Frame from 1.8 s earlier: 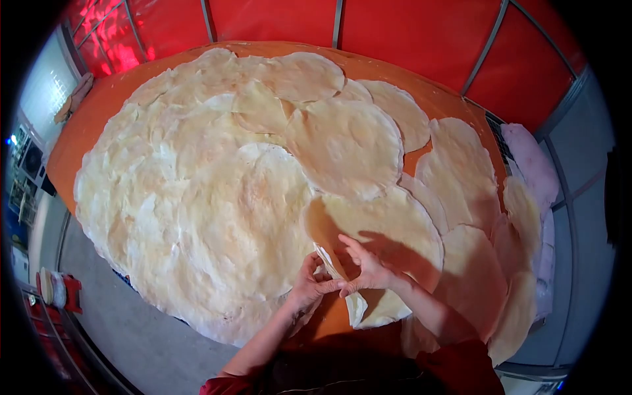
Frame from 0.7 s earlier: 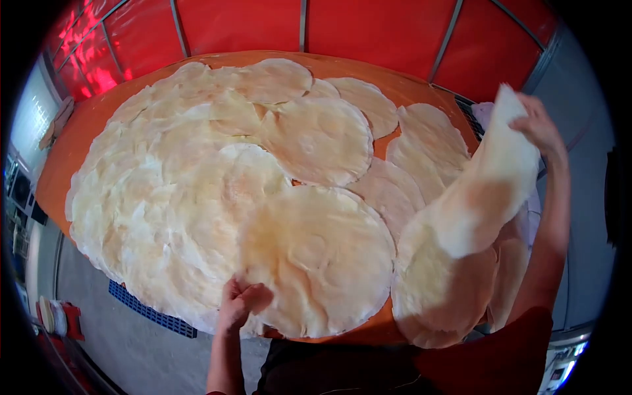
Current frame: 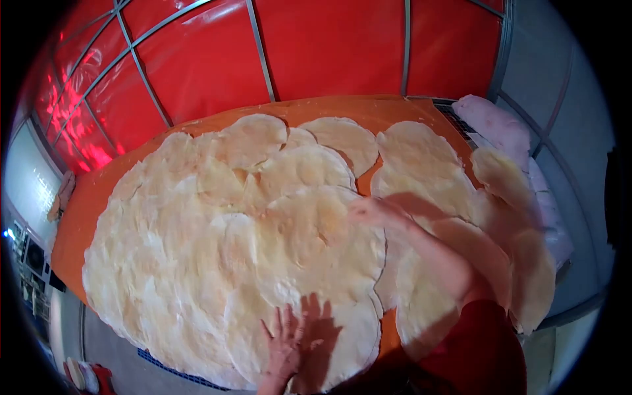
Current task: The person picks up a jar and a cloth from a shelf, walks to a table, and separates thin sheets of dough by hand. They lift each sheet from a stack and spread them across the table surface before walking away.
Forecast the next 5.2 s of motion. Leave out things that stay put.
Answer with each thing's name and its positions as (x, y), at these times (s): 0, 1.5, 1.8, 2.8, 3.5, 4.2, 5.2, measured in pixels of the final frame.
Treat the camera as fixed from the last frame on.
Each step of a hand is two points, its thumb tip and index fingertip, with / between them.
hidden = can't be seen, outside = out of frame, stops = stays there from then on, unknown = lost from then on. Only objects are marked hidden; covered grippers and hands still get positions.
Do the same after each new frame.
thin round dough sheet: (343, 141) (380, 157) (339, 257) (344, 257) (349, 264) (375, 134) (324, 129)
thin round dough sheet: hidden hidden hidden hidden (319, 295) (345, 270) (317, 255)
left hand: (317, 342)/(303, 313) (283, 294)/(296, 285) (282, 316)/(289, 308) (301, 311)/(300, 290) (302, 311)/(299, 288) (296, 313)/(298, 317) (298, 309)/(318, 295)
right hand: (350, 219)/(351, 220) (379, 88)/(364, 87) (367, 200)/(359, 178) (320, 327)/(319, 280) (326, 298)/(328, 292) (356, 86)/(348, 88) (360, 110)/(360, 113)

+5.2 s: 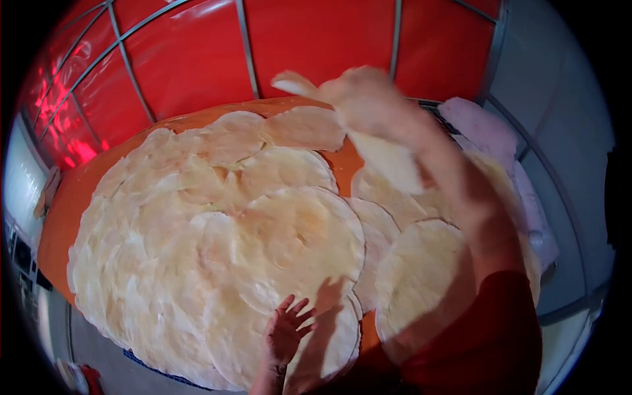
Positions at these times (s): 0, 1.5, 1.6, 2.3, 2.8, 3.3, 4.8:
thin round dough sheet: (375, 148) (355, 163) stops
thin round dough sheet: (427, 281) (454, 300) (461, 298) (465, 292) (522, 267) (522, 230) (430, 234)
thin round dough sheet: hidden hidden hidden (427, 292) (444, 295) (446, 294) (359, 250)
left hand: (275, 311)/(295, 297) (410, 330)/(406, 313) (423, 324)/(417, 305) (421, 308)/(420, 308) (393, 308)/(391, 297) (400, 313)/(393, 298) (387, 329)/(381, 310)
right hand: (338, 110)/(338, 113) (425, 289)/(424, 293) (428, 293)/(426, 293) (432, 284)/(431, 285) (561, 260)/(558, 256) (512, 226)/(511, 226) (419, 271)/(420, 241)

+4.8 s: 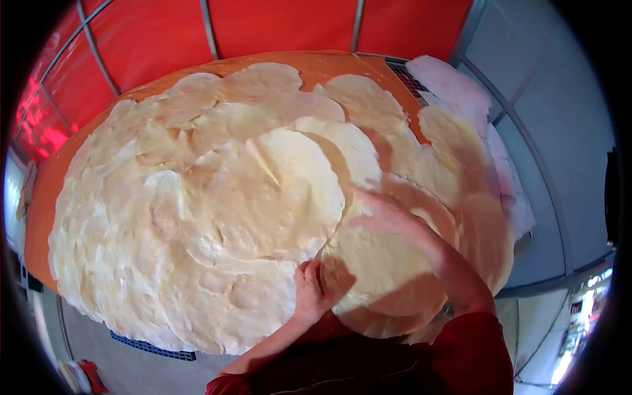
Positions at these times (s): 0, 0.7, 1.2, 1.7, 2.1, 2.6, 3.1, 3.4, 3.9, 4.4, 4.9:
thin round dough sheet: (390, 262) (399, 256) (463, 194) (402, 267) (403, 269) (516, 250) (415, 225) (389, 258) (392, 262) (458, 241) (506, 155)
thin round dough sheet: hidden hidden hidden hidden (369, 309) (407, 280) (317, 273) (295, 266) (295, 266) (295, 266) hidden
thin round dough sheet: hidden hidden hidden hidden hidden hidden hidden hidden (343, 280) (374, 268) (368, 274)
left hand: (331, 285)/(322, 263) (347, 282)/(348, 265) (363, 304)/(362, 267) (370, 306)/(370, 285) (357, 295)/(360, 286) (350, 297)/(351, 282) (245, 268)/(230, 232) (348, 286)/(347, 273) (356, 293)/(352, 275) (327, 284)/(330, 284) (318, 291)/(293, 244)
right hand: (358, 220)/(362, 187) (398, 297)/(397, 282) (513, 253)/(509, 232) (371, 325)/(377, 295) (383, 309)/(384, 301) (569, 219)/(567, 214) (421, 268)/(415, 256) (355, 295)/(359, 285) (348, 308)/(362, 283) (503, 230)/(506, 227) (485, 193)/(487, 192)

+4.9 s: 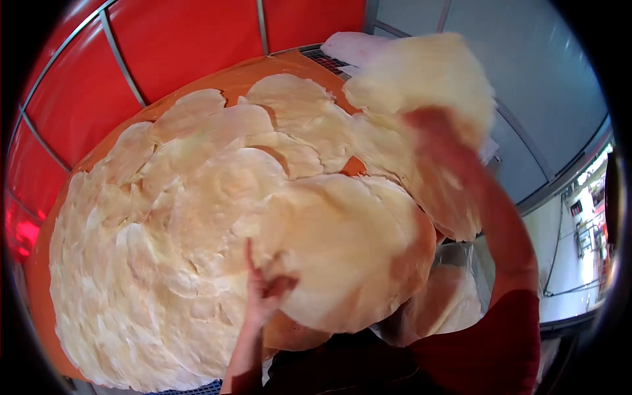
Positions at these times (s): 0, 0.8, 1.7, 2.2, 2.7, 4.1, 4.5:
thin round dough sheet: (425, 89) (328, 206) (328, 206) (328, 206) hidden hidden hidden
thin round dough sheet: (334, 252) (344, 285) (344, 285) (344, 285) hidden hidden hidden
thin round dough sheet: hidden (418, 244) (399, 170) (392, 165) stops
left hand: (286, 282)/(247, 247) (312, 274)/(311, 233) (349, 332)/(359, 289) (275, 276)/(257, 257) (266, 287)/(247, 272) (236, 291)/(217, 280) (240, 297)/(223, 286)
right hand: (410, 131)/(412, 129) (437, 257)/(437, 249) (450, 197)/(451, 199) (401, 243)/(402, 225) (332, 167)/(331, 165) (254, 46)/(252, 39) (309, 120)/(316, 105)

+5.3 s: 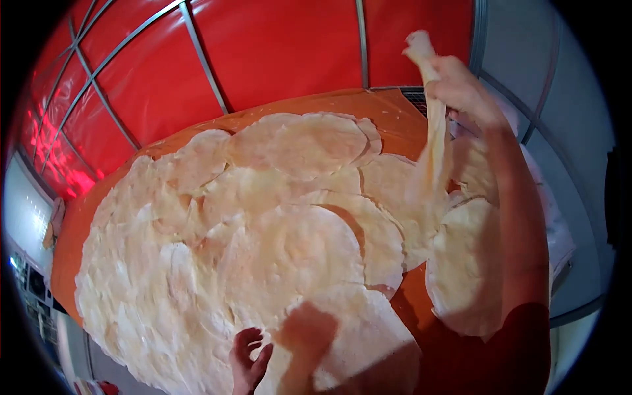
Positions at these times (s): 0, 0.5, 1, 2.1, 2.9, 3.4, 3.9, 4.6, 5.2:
thin round dough sheet: (433, 138) (394, 103) (391, 137) stops
thin round dough sheet: (395, 197) (395, 197) (395, 197) hidden (424, 213) (297, 330) (304, 323) (299, 296) (316, 301)
left hand: (270, 349)/(254, 333) (260, 367)/(248, 352) (272, 379)/(260, 368) outside/(265, 390) (263, 394)/(264, 378) (251, 376)/(250, 356) (262, 371)/(260, 352) (264, 367)/(260, 348) (278, 355)/(280, 351)
right hand: (431, 90)/(423, 76) (461, 68)/(454, 59) (430, 198)/(444, 180) (400, 225)/(397, 211) (362, 123)/(338, 92) (338, 342)/(347, 299) (282, 368)/(288, 360) (290, 365)/(291, 356) (300, 347)/(297, 335)

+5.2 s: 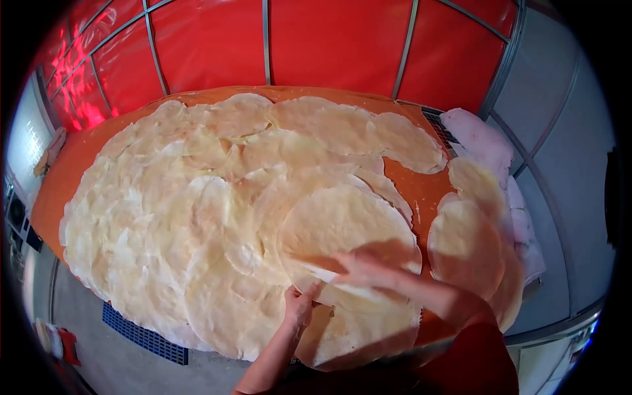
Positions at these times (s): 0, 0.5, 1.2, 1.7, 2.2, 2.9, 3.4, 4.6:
thin round dough sheet: (466, 252) (466, 252) (480, 246) (438, 290) (385, 261) (378, 244) (405, 253) (459, 180)
thin round dough sheet: (348, 242) (408, 102) (386, 163) (386, 163) (386, 163) hidden hidden hidden
thin round dough sheet: (341, 294) (341, 258) (312, 236) stops
thin round dough sheet: hidden hidden hidden hidden hidden hidden (375, 282) (391, 278)
left hand: (316, 281)/(316, 279) (299, 297)/(295, 291) (313, 306)/(303, 286) (399, 292)/(402, 280) (317, 278)/(316, 268) (336, 278)/(332, 256) (371, 271)/(370, 250) (343, 311)/(350, 303)
right hand: (344, 269)/(340, 260) (431, 121)/(422, 114) (465, 277)/(465, 275) (428, 300)/(426, 288) (420, 171)/(416, 174) (401, 171)/(398, 159) (385, 270)/(386, 246) (428, 227)/(432, 220)

